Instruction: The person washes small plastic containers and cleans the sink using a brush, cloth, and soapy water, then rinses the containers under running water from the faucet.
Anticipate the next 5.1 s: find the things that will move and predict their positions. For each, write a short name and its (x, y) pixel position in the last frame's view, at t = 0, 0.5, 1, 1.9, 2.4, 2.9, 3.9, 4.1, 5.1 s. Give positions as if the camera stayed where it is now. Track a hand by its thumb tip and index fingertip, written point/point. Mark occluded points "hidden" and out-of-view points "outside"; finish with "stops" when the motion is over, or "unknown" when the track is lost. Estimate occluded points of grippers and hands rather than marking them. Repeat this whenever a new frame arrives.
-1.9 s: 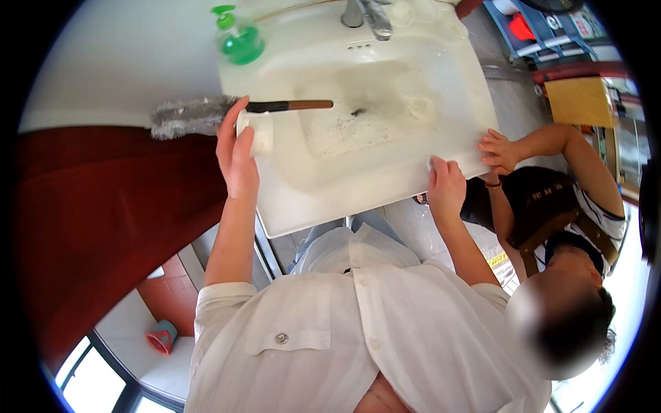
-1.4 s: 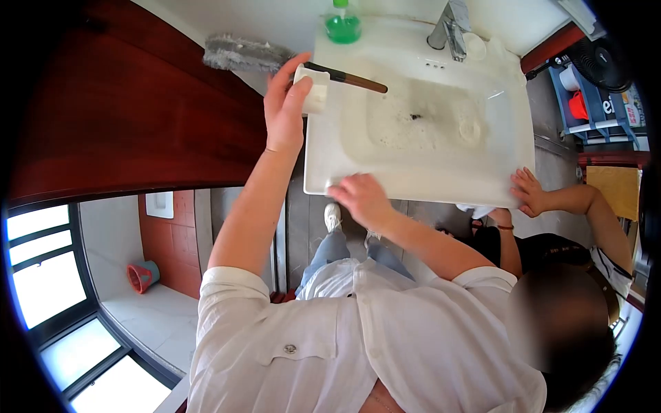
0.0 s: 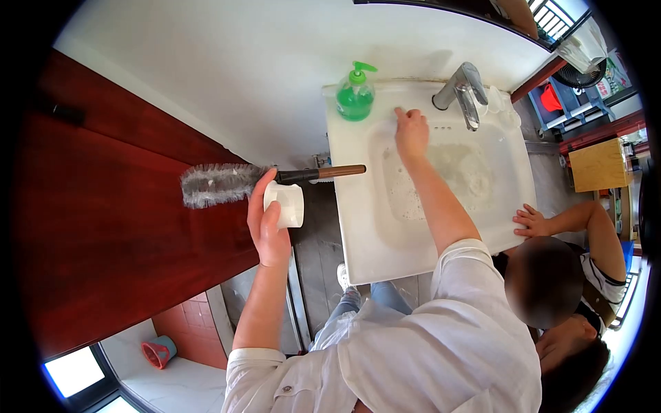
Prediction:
gray bottle brush with wooden handle: (271, 179) (275, 189) (289, 190) (311, 191) (314, 196) (325, 196) (309, 203) (306, 203) (325, 209)
small white plastic cup: (286, 205) (292, 216) (303, 218) (322, 221) (326, 225) (336, 224) (321, 227) (320, 227) (335, 233)
small white cloth: (398, 113) (403, 113) (362, 135) (459, 91) (484, 130) (466, 66) hidden hidden (436, 108)
left hand: (274, 205)/(272, 172) (283, 217)/(278, 183) (295, 218)/(291, 186) (315, 221)/(314, 190) (315, 223)/(315, 194) (329, 221)/(328, 193) (319, 228)/(316, 199) (317, 227)/(314, 198) (330, 232)/(330, 206)
right hand: (397, 125)/(393, 116) (404, 119)/(401, 114) (369, 143)/(362, 137) (467, 116)/(463, 99) (487, 133)/(485, 122) (474, 83)/(467, 73) (428, 106)/(428, 97) (434, 107)/(434, 97) (430, 106)/(442, 102)

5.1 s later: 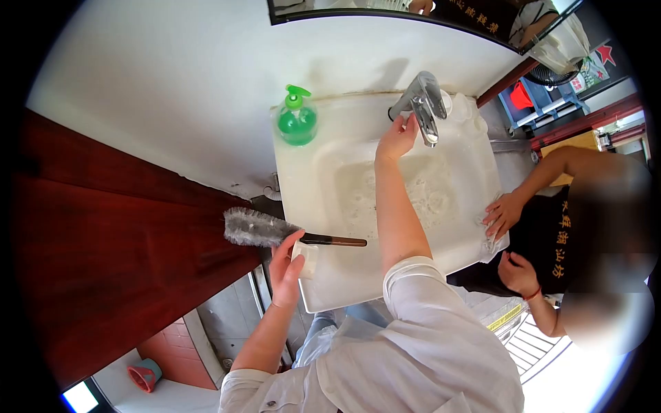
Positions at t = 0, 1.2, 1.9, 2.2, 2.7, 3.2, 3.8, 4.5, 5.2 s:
gray bottle brush with wooden handle: (293, 235) (274, 249) (275, 250) (280, 249) (286, 247) (276, 250) (274, 245) (273, 249) (274, 252)
small white plastic cup: (306, 260) (291, 283) (288, 284) (292, 284) (296, 283) (284, 282) (282, 274) (279, 272) (282, 277)
small white cloth: (406, 119) (323, 167) (380, 180) (404, 186) (423, 89) (428, 91) hidden hidden (408, 117)
left hand: (300, 260)/(298, 232) (282, 283)/(279, 251) (278, 283)/(275, 253) (285, 281)/(282, 252) (289, 284)/(290, 255) (276, 285)/(275, 255) (274, 273)/(273, 246) (268, 272)/(268, 247) (272, 276)/(271, 249)
right hand: (399, 117)/(411, 113) (330, 178)/(322, 166) (396, 201)/(397, 191) (397, 188)/(399, 185) (419, 101)/(426, 88) (425, 101)/(438, 87) (425, 125)/(437, 111) (423, 74)/(408, 73) (402, 124)/(409, 122)

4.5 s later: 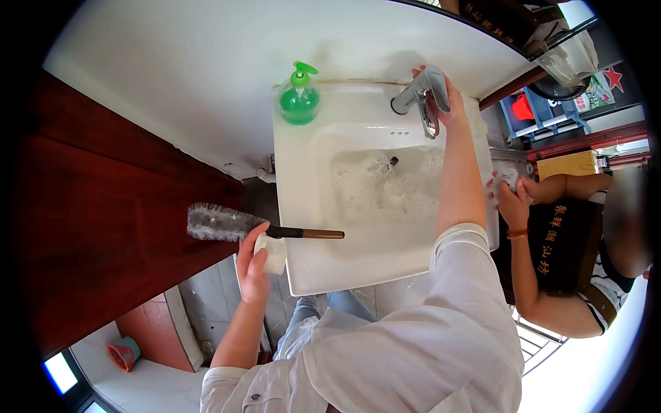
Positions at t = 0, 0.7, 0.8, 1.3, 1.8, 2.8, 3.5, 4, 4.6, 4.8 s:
gray bottle brush with wooden handle: (264, 229) (268, 234) (268, 235) (267, 235) (271, 231) (457, 219) stops
small white plastic cup: (273, 254) (275, 260) (276, 262) (272, 262) (270, 267) (323, 233) (311, 235) (313, 240) (315, 256) (317, 256)
small white cloth: hidden (415, 111) (410, 116) (409, 113) (413, 146) (416, 197) hidden hidden (387, 231) (387, 230)
left hand: (262, 253)/(263, 226) (266, 258)/(265, 229) (265, 259)/(265, 230) (267, 262)/(267, 231) (266, 265)/(269, 235) (303, 211)/(323, 205) (296, 215)/(318, 209) (298, 219)/(318, 213) (300, 233)/(322, 228) (300, 233)/(321, 227)
right hand: (439, 71)/(424, 67) (409, 116)/(415, 116) (404, 122)/(411, 120) (413, 106)/(411, 109) (412, 83)/(411, 74) (401, 199)/(402, 193) (389, 186)/(389, 186) (390, 193)/(391, 188) (387, 236)/(392, 232) (386, 237)/(390, 233)

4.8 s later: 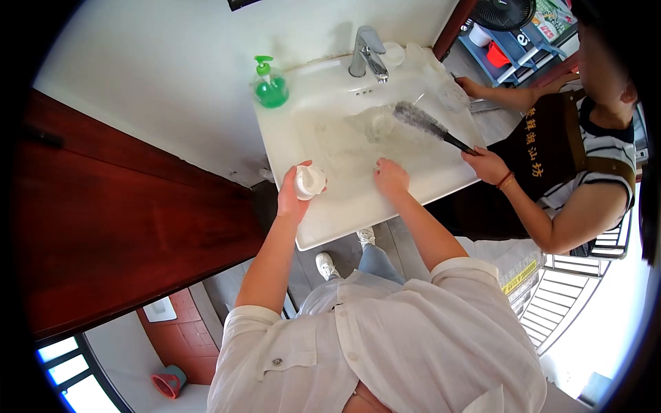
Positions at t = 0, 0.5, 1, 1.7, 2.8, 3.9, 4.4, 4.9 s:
small white plastic cup: (310, 182) (307, 175) (288, 140) (291, 137) (284, 146) stops
white plastic container with inner stem: (380, 125) (371, 130) (361, 136) (359, 122) (346, 121) (344, 98) (352, 107) (355, 120)
small white cloth: (377, 165) (376, 160) (375, 154) (368, 143) (357, 114) (352, 93) (358, 96) (354, 106)
left hand: (292, 166)/(311, 162) (292, 158)/(308, 155) (293, 131)/(281, 120) (306, 150)/(291, 121) (332, 110)/(334, 113) (330, 87)/(331, 88) (334, 91)/(337, 94) (343, 103)/(345, 106)
right hand: (378, 172)/(381, 168) (378, 129)/(381, 126) (364, 143)/(356, 145) (361, 125)/(357, 128) (364, 101)/(372, 97) (356, 87)/(358, 93) (362, 87)/(367, 92) (358, 98)/(367, 101)

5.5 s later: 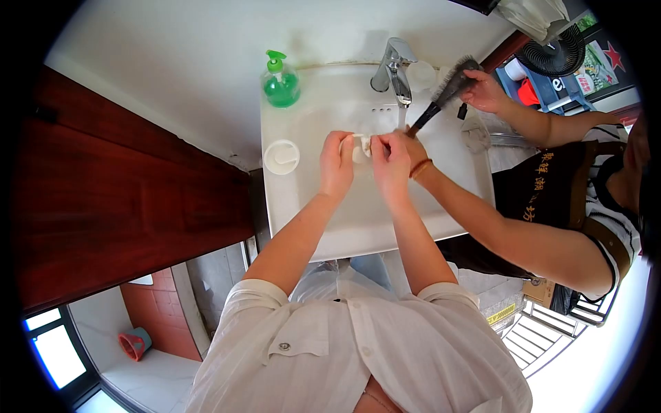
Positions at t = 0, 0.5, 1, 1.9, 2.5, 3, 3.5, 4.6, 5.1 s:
white plastic container with inner stem: (359, 148) (356, 143) (337, 122) (342, 141) (350, 137) (347, 140) (345, 136) (327, 132) (325, 121)
small white cloth: (366, 145) (359, 132) (372, 137) (370, 134) (366, 156) (371, 142) (375, 140) (357, 145) (338, 135)
left hand: (351, 139)/(351, 138) (345, 130)/(346, 133) (319, 112)/(322, 113) (323, 126)/(330, 126) (317, 120)/(331, 117) (328, 114)/(361, 122) (352, 138)/(340, 108) (305, 114)/(330, 106) (304, 105)/(326, 100)
right hand: (372, 137)/(375, 143) (365, 121)/(371, 124) (374, 128)/(374, 133) (373, 130)/(380, 137) (373, 148)/(376, 149) (372, 132)/(379, 128) (381, 132)/(386, 130) (344, 140)/(352, 135) (348, 146)/(344, 132)

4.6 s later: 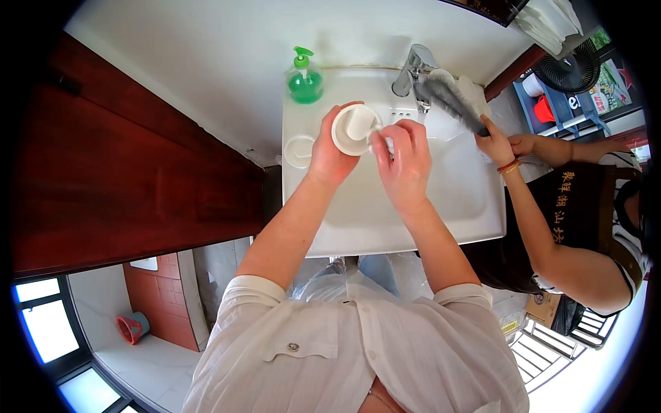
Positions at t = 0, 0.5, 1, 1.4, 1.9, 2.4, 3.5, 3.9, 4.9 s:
white plastic container with inner stem: (355, 129) (354, 118) (353, 134) (348, 144) (345, 141) (348, 132) (358, 152) (353, 146) (352, 139)
small white cloth: (386, 145) (367, 132) (380, 108) (345, 135) (346, 158) (343, 134) (351, 137) (368, 136) (357, 152)
left hand: (334, 108)/(360, 103) (333, 99)/(356, 97) (331, 119)/(350, 115) (334, 125)/(352, 125) (322, 128)/(336, 124) (326, 125)/(338, 122) (353, 132)/(366, 130) (334, 131)/(346, 129) (328, 133)/(343, 133)
right hand: (373, 138)/(382, 134) (376, 145)/(374, 130) (381, 111)/(386, 105) (352, 143)/(347, 134) (347, 162)/(351, 156) (342, 154)/(350, 152) (366, 144)/(364, 137) (374, 143)/(377, 142) (358, 166)/(362, 165)

